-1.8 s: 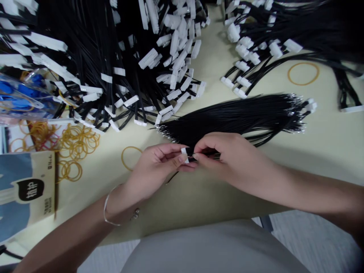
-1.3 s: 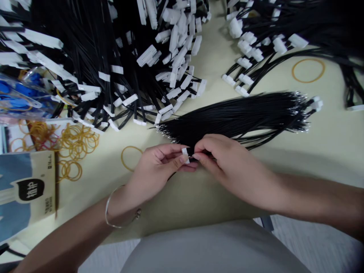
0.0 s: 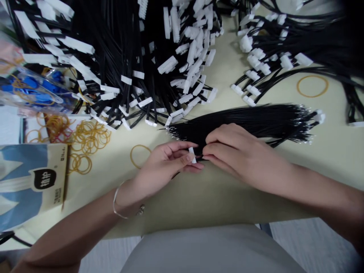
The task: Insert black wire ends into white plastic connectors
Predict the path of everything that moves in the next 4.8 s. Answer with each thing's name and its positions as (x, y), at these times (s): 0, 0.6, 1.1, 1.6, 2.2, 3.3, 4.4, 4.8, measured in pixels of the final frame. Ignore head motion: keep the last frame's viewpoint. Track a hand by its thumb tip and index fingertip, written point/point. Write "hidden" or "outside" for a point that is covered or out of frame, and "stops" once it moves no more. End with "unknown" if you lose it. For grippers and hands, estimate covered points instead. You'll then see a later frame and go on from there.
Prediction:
white plastic connector with black wires attached: (192, 155) (191, 155) (190, 156) (195, 163) (196, 162) (193, 157) stops
black wires with metal tips: hidden hidden hidden hidden hidden (222, 156) (215, 161) (213, 162)
left hand: (197, 155)/(199, 146) (197, 156)/(198, 148) (197, 157)/(198, 149) (197, 164)/(201, 159) (198, 166)/(202, 159) (197, 157)/(198, 149) (199, 158)/(200, 152) (197, 159)/(199, 153)
right hand: (208, 154)/(206, 156) (214, 156)/(210, 159) (207, 157)/(204, 161) (194, 134)/(194, 137) (191, 135)/(191, 140) (216, 159)/(214, 169) (209, 161)/(209, 167) (207, 162)/(206, 167)

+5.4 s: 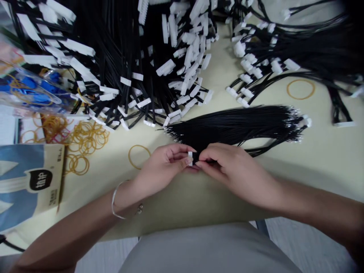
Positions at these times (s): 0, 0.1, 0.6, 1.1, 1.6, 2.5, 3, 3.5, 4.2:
black wires with metal tips: (208, 162) (210, 160) (218, 152) (218, 146) (208, 152) (207, 151) (206, 151) stops
left hand: (196, 159)/(196, 153) (195, 158)/(196, 151) (188, 177)/(206, 177) (191, 152)/(191, 147) (192, 155)/(186, 145) (194, 153)/(187, 146) (196, 158)/(191, 150) stops
right hand: (200, 162)/(202, 167) (203, 163)/(204, 163) (221, 160)/(211, 151) (222, 159)/(215, 157) (213, 151)/(210, 154) (207, 151)/(205, 153) (206, 150)/(205, 153) (213, 146)/(210, 148) (205, 149)/(205, 155)

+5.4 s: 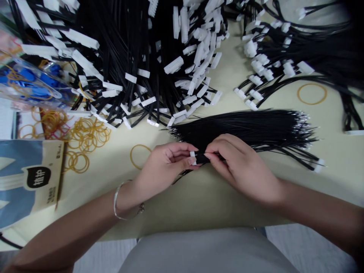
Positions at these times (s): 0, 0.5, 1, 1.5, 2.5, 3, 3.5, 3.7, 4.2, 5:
black wires with metal tips: hidden hidden hidden hidden (210, 130) (222, 152) (223, 154) (222, 154) (220, 154) (209, 156)
right hand: (210, 154)/(209, 157) (209, 154)/(210, 158) (206, 154)/(206, 159) (210, 132)/(208, 134) (204, 134)/(204, 139) (216, 154)/(217, 159) (218, 154)/(218, 159) (219, 154)/(218, 160) (216, 153)/(215, 159) (207, 155)/(206, 160)

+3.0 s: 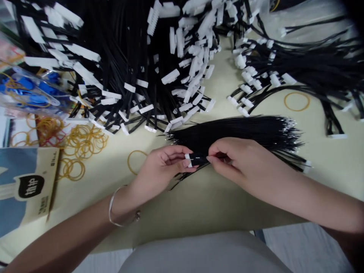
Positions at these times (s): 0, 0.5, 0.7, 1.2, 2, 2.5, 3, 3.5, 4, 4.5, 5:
black wires with metal tips: (217, 157) (218, 158) (218, 159) (215, 159) (205, 160) hidden hidden hidden hidden hidden hidden
left hand: (195, 161)/(194, 153) (195, 161)/(195, 153) (195, 161)/(194, 154) (197, 162)/(194, 155) (196, 165)/(196, 156) (194, 165)/(196, 158) (193, 164)/(195, 157) (193, 166)/(195, 157) stops
right hand: (212, 158)/(213, 164) (213, 158)/(214, 164) (214, 159)/(214, 165) (212, 158)/(211, 164) (203, 160)/(202, 164) (198, 139)/(197, 140) (185, 133)/(186, 138) (183, 137)/(182, 139) (184, 138)/(184, 140) stops

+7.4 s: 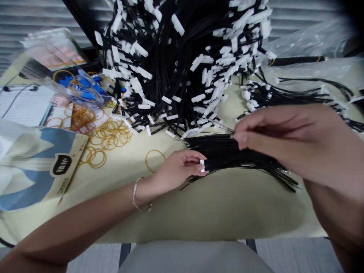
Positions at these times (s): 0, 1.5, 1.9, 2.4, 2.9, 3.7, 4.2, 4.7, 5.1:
black wires with metal tips: (232, 132) (223, 168) (224, 169) (224, 170) (223, 168) (220, 169) (222, 165) (233, 155) (223, 163)
right hand: (229, 140)/(226, 143) (220, 169)/(218, 173) (220, 169)/(218, 174) (221, 169)/(219, 175) (219, 168)/(216, 174) (214, 168)/(212, 173) (221, 163)/(217, 166) (230, 157)/(226, 158) (220, 163)/(218, 164)

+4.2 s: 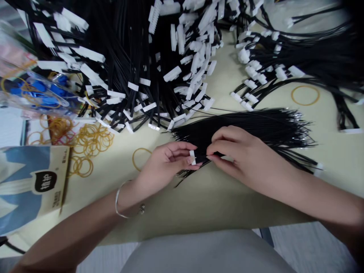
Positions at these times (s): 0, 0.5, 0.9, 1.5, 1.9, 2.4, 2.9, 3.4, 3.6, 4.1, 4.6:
black wires with metal tips: (215, 155) (226, 143) (216, 153) (204, 158) hidden hidden hidden hidden hidden hidden hidden
black wires with metal tips: hidden hidden hidden hidden hidden hidden (197, 129) (222, 154) (225, 157) (222, 160) (223, 161)
right hand: (212, 155)/(209, 157) (223, 145)/(219, 146) (212, 154)/(211, 154) (211, 160)/(206, 159) (198, 136)/(195, 138) (188, 131)/(188, 137) (191, 132)/(189, 136) (217, 156)/(214, 164) (221, 160)/(218, 168) stops

